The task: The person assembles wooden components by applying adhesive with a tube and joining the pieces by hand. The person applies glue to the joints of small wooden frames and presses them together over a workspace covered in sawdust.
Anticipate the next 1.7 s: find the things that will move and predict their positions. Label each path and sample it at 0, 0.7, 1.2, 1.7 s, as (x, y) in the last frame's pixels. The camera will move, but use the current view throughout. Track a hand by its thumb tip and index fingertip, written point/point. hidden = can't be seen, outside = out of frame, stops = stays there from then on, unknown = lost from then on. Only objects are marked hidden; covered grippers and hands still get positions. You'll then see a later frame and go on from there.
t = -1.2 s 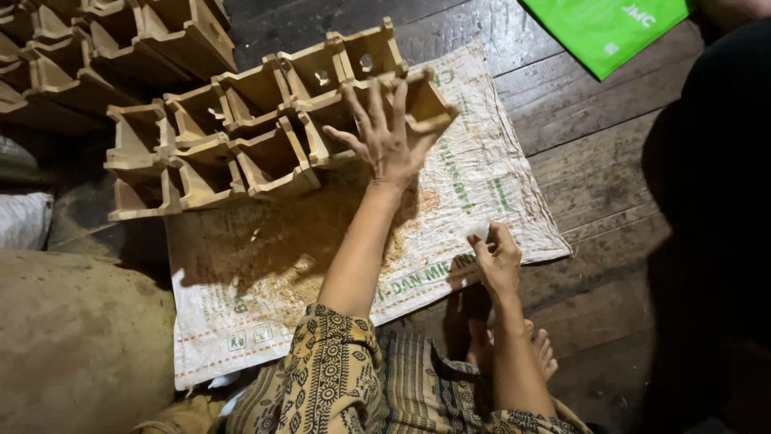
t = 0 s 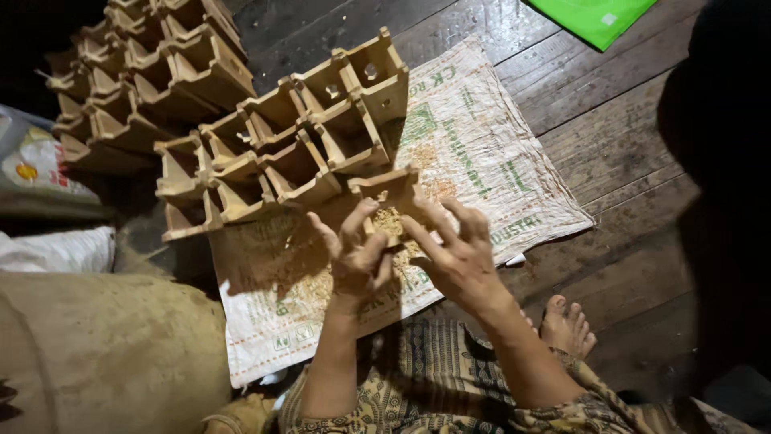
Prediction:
small wooden box frame: (388, 207) (432, 162) (427, 106) (393, 110)
left hand: (396, 240)/(385, 244) (288, 257)/(250, 260) (274, 257)/(244, 257) (271, 257)/(249, 254)
right hand: (411, 257)/(406, 224) (460, 183)/(462, 176) (444, 121)/(447, 112) (403, 137)/(403, 127)

